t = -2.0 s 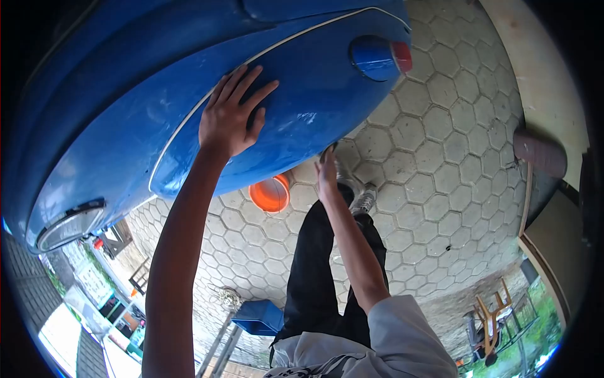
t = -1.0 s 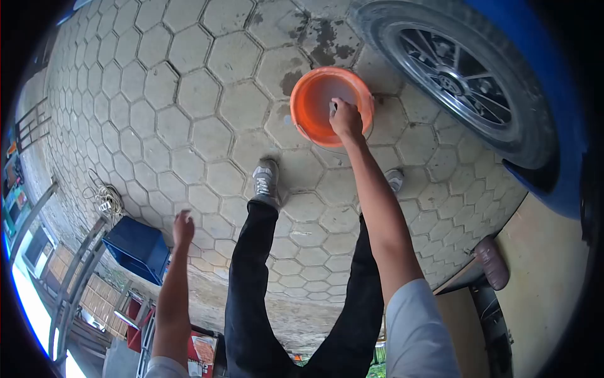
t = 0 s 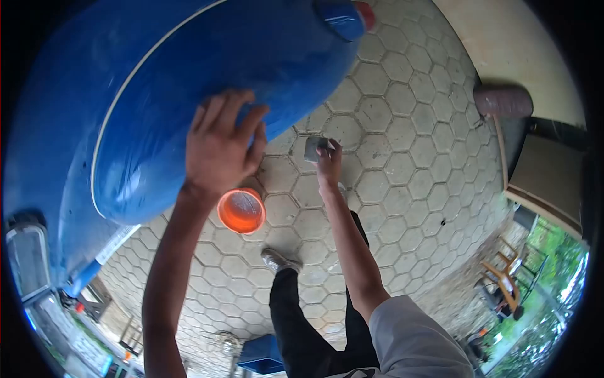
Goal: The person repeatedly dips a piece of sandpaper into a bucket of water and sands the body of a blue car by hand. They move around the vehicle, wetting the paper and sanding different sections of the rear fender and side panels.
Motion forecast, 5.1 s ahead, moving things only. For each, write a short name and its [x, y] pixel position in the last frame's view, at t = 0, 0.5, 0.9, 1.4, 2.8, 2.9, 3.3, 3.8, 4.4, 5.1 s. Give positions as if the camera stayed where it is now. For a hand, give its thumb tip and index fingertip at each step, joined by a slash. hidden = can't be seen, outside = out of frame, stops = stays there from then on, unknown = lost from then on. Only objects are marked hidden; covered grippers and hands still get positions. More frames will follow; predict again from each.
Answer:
gray piece of sandpaper: [316, 148] [309, 133] [302, 116] hidden [355, 61] [350, 62] [348, 60] [360, 51] [352, 68] [354, 59]
left hand: [255, 126]/[262, 108] [297, 53]/[300, 34] [289, 49]/[303, 36] [288, 49]/[302, 34] [291, 49]/[291, 37] [291, 49]/[292, 38] [287, 52]/[294, 40] [353, 9]/outside [362, 21]/outside [361, 22]/[344, 1]
right hand: [318, 146]/[324, 139] [302, 105]/[310, 112] [269, 132]/[292, 123] [322, 97]/[310, 102] [353, 58]/[353, 66] [351, 63]/[352, 67] [347, 63]/[349, 59] [358, 47]/[358, 50] [353, 64]/[347, 69] [357, 55]/[352, 63]

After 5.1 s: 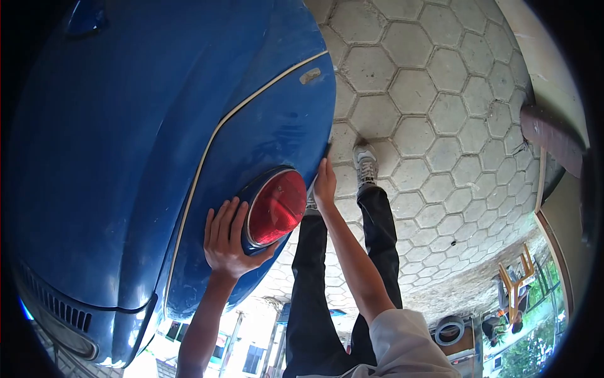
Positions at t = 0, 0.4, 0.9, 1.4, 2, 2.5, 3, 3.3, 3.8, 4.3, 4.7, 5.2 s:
gray piece of sandpaper: [327, 151] [321, 163] [321, 142] [314, 134] [322, 66] [310, 88] [307, 72] [286, 92] [269, 163] [234, 198] [211, 225] [179, 256]
right hand: [326, 153]/[326, 149] [319, 173]/[318, 153] [306, 185]/[307, 163] [318, 136]/[325, 115] [319, 77]/[326, 62] [318, 94]/[318, 77] [304, 81]/[307, 66] [283, 112]/[280, 89] [278, 162]/[273, 157] [236, 201]/[230, 196] [213, 224]/[214, 216] [179, 282]/[179, 256]

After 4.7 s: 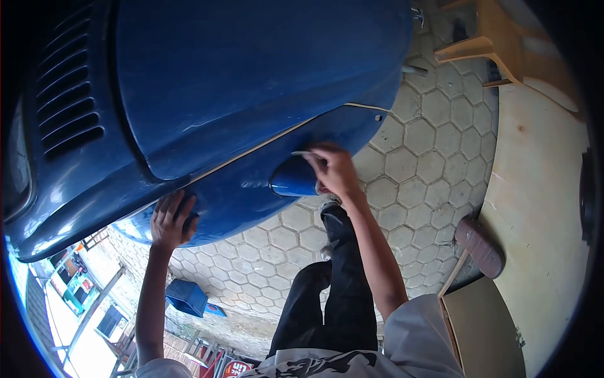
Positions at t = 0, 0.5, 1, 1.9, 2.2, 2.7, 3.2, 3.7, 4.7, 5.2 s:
gray piece of sandpaper: [302, 154] [268, 156] [227, 172] [355, 108] [361, 112] [350, 139] [355, 138] [341, 138] [358, 122] [364, 125]
left hand: [195, 215]/[192, 196] [192, 217]/[195, 199] [191, 217]/[194, 198] [191, 218]/[190, 198] [190, 220]/[189, 198] [244, 204]/[240, 181] [323, 181]/[320, 155] [323, 182]/[319, 156] [345, 109]/[350, 101] [157, 65]/[151, 32]
right hand: [308, 155]/[310, 149] [225, 180]/[259, 156] [204, 199]/[234, 170] [330, 119]/[350, 107] [340, 119]/[346, 113] [343, 143]/[337, 142] [339, 148]/[338, 142] [323, 156]/[334, 140] [352, 130]/[369, 115] [356, 124]/[364, 120]

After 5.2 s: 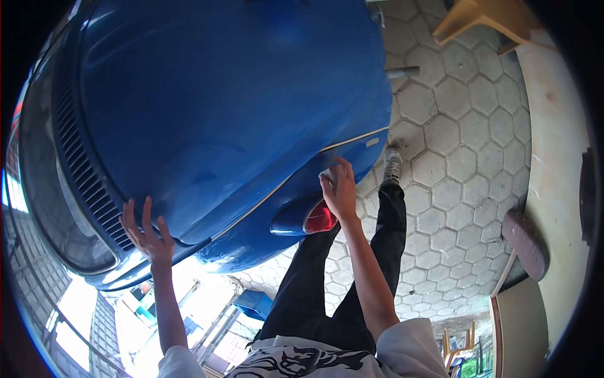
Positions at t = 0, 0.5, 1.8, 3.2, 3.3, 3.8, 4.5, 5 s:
gray piece of sandpaper: [329, 175] [197, 211] [229, 198] [206, 219] [206, 219] [334, 213] [325, 151] [343, 161]
left hand: [158, 215]/[147, 198] [148, 241]/[142, 223] [122, 255]/[108, 244] [125, 257]/[112, 247] [124, 257]/[111, 248] [189, 252]/[181, 236] [263, 140]/[284, 124] [267, 136]/[286, 121]
right hand: [322, 176]/[329, 171] [199, 234]/[191, 214] [207, 215]/[227, 196] [191, 219]/[204, 212] [189, 218]/[204, 208] [325, 222]/[331, 207] [313, 156]/[325, 150] [324, 170]/[341, 159]

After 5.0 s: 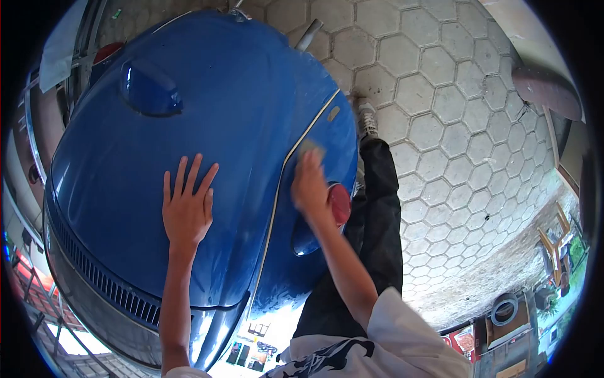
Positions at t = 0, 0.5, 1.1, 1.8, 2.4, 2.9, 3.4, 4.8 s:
gray piece of sandpaper: [312, 152] [302, 123] [331, 79] [316, 56] [303, 82] [297, 56] [296, 129] [332, 344]
left hand: [209, 187]/[215, 164] [218, 171]/[221, 150] stops
right hand: [300, 173]/[310, 152] [297, 138]/[302, 120] [325, 90]/[330, 80] [312, 76]/[315, 63] [301, 94]/[297, 81] [299, 70]/[295, 59] [286, 150]/[289, 134] [442, 286]/[444, 284]

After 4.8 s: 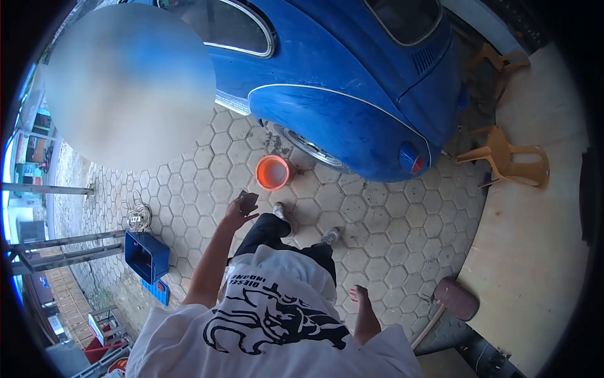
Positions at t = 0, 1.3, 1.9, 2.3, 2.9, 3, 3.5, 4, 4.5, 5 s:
gray piece of sandpaper: [247, 201] [271, 173] [293, 131] [343, 114] [417, 154] [426, 155] [459, 186] [440, 171] [444, 150] [443, 148]
left hand: [243, 198]/[249, 196] [271, 171]/[270, 171] [288, 124]/[288, 124] [350, 114]/[348, 113] [427, 149]/[421, 156] [435, 151]/[429, 155] [433, 163]/[432, 160] [437, 164]/[437, 163] [427, 171]/[428, 171] [445, 101]/[442, 94]
right hand: [354, 285]/[351, 287] [264, 255]/[270, 252] [315, 260]/[317, 255] [312, 292]/[311, 289] [428, 163]/[419, 157] [432, 160]/[426, 158] [462, 186]/[457, 186] [442, 167]/[439, 169] [442, 148]/[443, 151] [442, 149]/[443, 148]

